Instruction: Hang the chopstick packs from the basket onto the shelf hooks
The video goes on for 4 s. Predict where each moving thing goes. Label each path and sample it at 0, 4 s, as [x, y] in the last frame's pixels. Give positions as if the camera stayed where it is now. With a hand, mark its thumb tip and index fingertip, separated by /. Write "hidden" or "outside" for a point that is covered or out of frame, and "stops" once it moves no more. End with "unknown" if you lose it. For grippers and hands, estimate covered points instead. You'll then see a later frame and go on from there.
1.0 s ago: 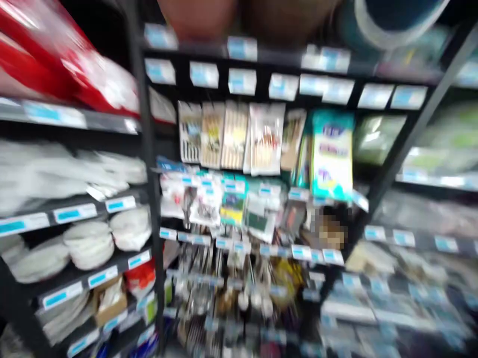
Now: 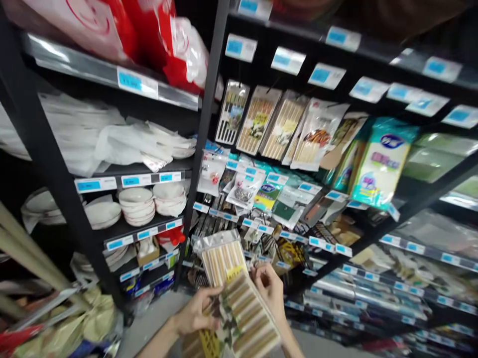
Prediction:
pale chopstick pack with yellow label: [226, 268] [288, 130]
right hand: [251, 274]/[254, 284] [286, 123]/[296, 117]

